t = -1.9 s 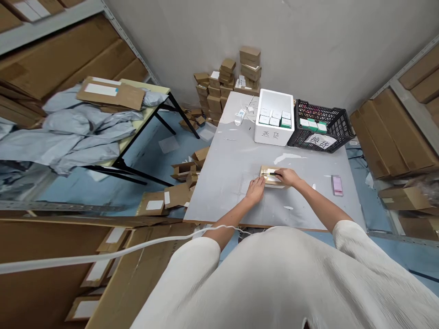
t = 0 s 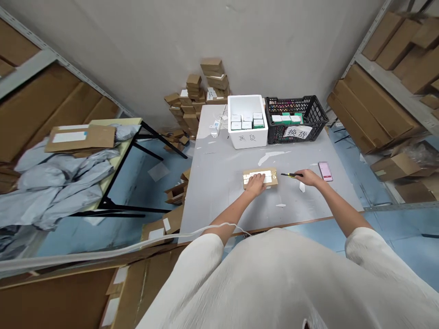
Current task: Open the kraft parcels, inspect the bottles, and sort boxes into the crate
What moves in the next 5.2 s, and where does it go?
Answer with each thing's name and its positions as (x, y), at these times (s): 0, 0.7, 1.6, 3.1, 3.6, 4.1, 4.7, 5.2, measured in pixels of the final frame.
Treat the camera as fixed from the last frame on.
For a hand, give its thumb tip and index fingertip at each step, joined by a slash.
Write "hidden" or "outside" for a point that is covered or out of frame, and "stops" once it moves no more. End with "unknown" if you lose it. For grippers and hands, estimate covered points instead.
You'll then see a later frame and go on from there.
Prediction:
black and yellow utility knife: (293, 175) (286, 180) (287, 189) (283, 186) (291, 179) (272, 172) (272, 176) (284, 175)
left hand: (263, 186)/(263, 177) (256, 190)/(263, 183) (257, 190)/(263, 183) (259, 182)/(264, 172) (259, 183)/(263, 173) (259, 192)/(259, 181) (258, 182)/(256, 178) (273, 193)/(268, 174)
right hand: (295, 177)/(294, 176) (287, 182)/(284, 181) (283, 188)/(284, 192) (284, 188)/(282, 183) (291, 183)/(290, 178) (273, 176)/(272, 172) (271, 180)/(273, 179) (282, 176)/(284, 177)

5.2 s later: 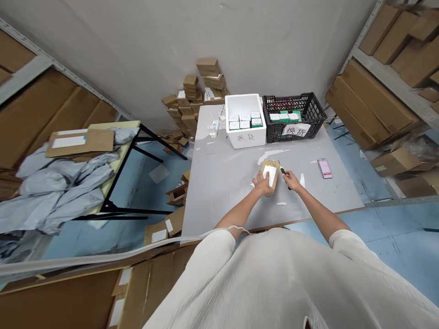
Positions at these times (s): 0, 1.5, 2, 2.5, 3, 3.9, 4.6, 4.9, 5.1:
small kraft cardboard parcel: (268, 176) (257, 185) (257, 186) (257, 184) (257, 183) (257, 184) stops
black and yellow utility knife: (283, 173) (283, 182) (287, 187) (291, 191) (285, 188) (285, 184) (287, 182) stops
left hand: (273, 192)/(267, 172) (265, 194)/(269, 185) (265, 195)/(269, 185) (267, 192)/(270, 181) (262, 184)/(266, 174) stops
right hand: (281, 174)/(283, 175) (284, 180)/(282, 182) (284, 188)/(285, 190) (286, 188)/(288, 191) (285, 190)/(282, 186) (287, 189)/(285, 183) stops

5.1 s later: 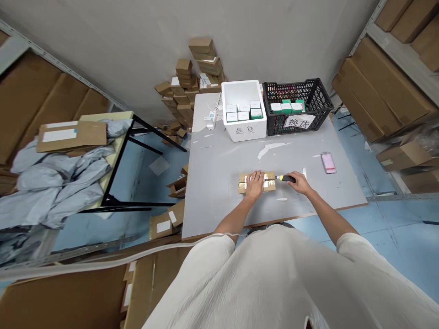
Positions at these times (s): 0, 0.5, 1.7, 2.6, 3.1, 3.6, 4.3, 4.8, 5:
black and yellow utility knife: (287, 178) (296, 177) (281, 195) stops
left hand: (262, 181)/(265, 172) (264, 184)/(264, 172) (250, 185)/(245, 174) (251, 189)/(240, 173) (246, 188)/(248, 189) (251, 197)/(255, 188) (246, 194)/(244, 181) (250, 194)/(246, 169) (251, 194)/(245, 169)
right hand: (288, 181)/(285, 176) (294, 183)/(296, 181) (272, 179)/(270, 169) (270, 168)/(269, 163) (273, 168)/(270, 167) (265, 180)/(267, 168) (274, 179)/(273, 165) (285, 178)/(282, 170) (274, 175)/(270, 169)

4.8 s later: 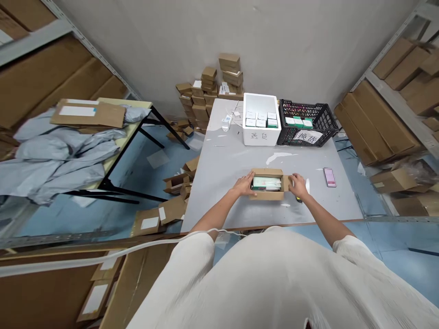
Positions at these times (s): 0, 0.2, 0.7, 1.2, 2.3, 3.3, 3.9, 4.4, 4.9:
small kraft cardboard parcel: (268, 184) (267, 184) (266, 184) (266, 184) (266, 189) (266, 183) (265, 182) (257, 178) (244, 165)
green and white product box: (267, 184) (267, 184) (259, 183) (259, 184) (266, 177) (292, 173) (286, 177) (291, 177) (291, 177)
left hand: (257, 196)/(255, 172) (257, 196)/(255, 171) (259, 196)/(255, 171) (259, 197)/(255, 172) (257, 198)/(253, 173) (256, 198)/(250, 190) (256, 196)/(251, 188) (249, 192)/(245, 184) (234, 172)/(234, 166)
right hand: (291, 185)/(289, 177) (282, 180)/(278, 174) (260, 190)/(259, 185) (260, 193)/(257, 183) (270, 183)/(268, 168) (291, 175)/(297, 166) (279, 185)/(279, 171) (270, 187)/(269, 175) (256, 170)/(256, 163)

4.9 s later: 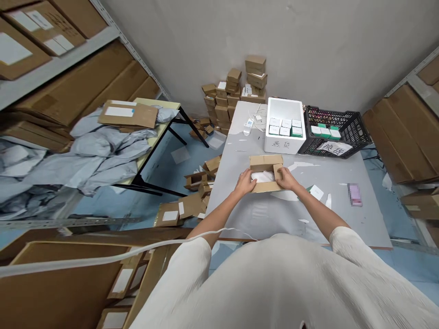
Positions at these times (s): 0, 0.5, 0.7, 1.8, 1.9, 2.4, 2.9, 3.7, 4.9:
small kraft cardboard parcel: (265, 174) (258, 160) (257, 157) stops
green and white product box: (315, 193) (315, 193) (315, 193) (312, 193) (312, 193) (313, 195) (298, 200) (297, 200) (299, 203)
left hand: (255, 180)/(255, 173) (249, 167)/(246, 161) (249, 167)/(247, 162) (295, 194)/(298, 187) (301, 196)/(303, 187) (303, 198)/(307, 189) (292, 203)/(291, 189) (293, 206)/(294, 190) (292, 206)/(293, 197)
right hand: (277, 180)/(277, 171) (268, 168)/(268, 161) (269, 167)/(269, 161) (317, 186)/(313, 180) (318, 188)/(315, 182) (307, 198)/(308, 184) (295, 204)/(292, 190) (297, 191)/(296, 189) (302, 197)/(295, 193)

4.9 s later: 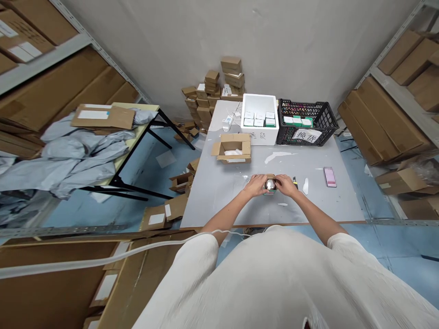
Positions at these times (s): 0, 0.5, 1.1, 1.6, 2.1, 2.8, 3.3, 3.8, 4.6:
cream white bottle: (270, 184) (270, 185) (270, 180) (273, 170) (269, 164) (272, 166) (271, 169) stops
left hand: (269, 192)/(269, 183) (267, 191)/(265, 188) (266, 191)/(266, 176) (273, 186)/(270, 171) (271, 176)/(266, 165) (275, 174)/(269, 164) (276, 173)/(270, 166) (273, 170)/(270, 166) (269, 163)/(272, 169)
right hand: (278, 183)/(272, 179) (274, 187)/(271, 186) (273, 185)/(269, 177) (278, 158)/(277, 150) (273, 166)/(270, 159) (274, 166)/(275, 162) stops

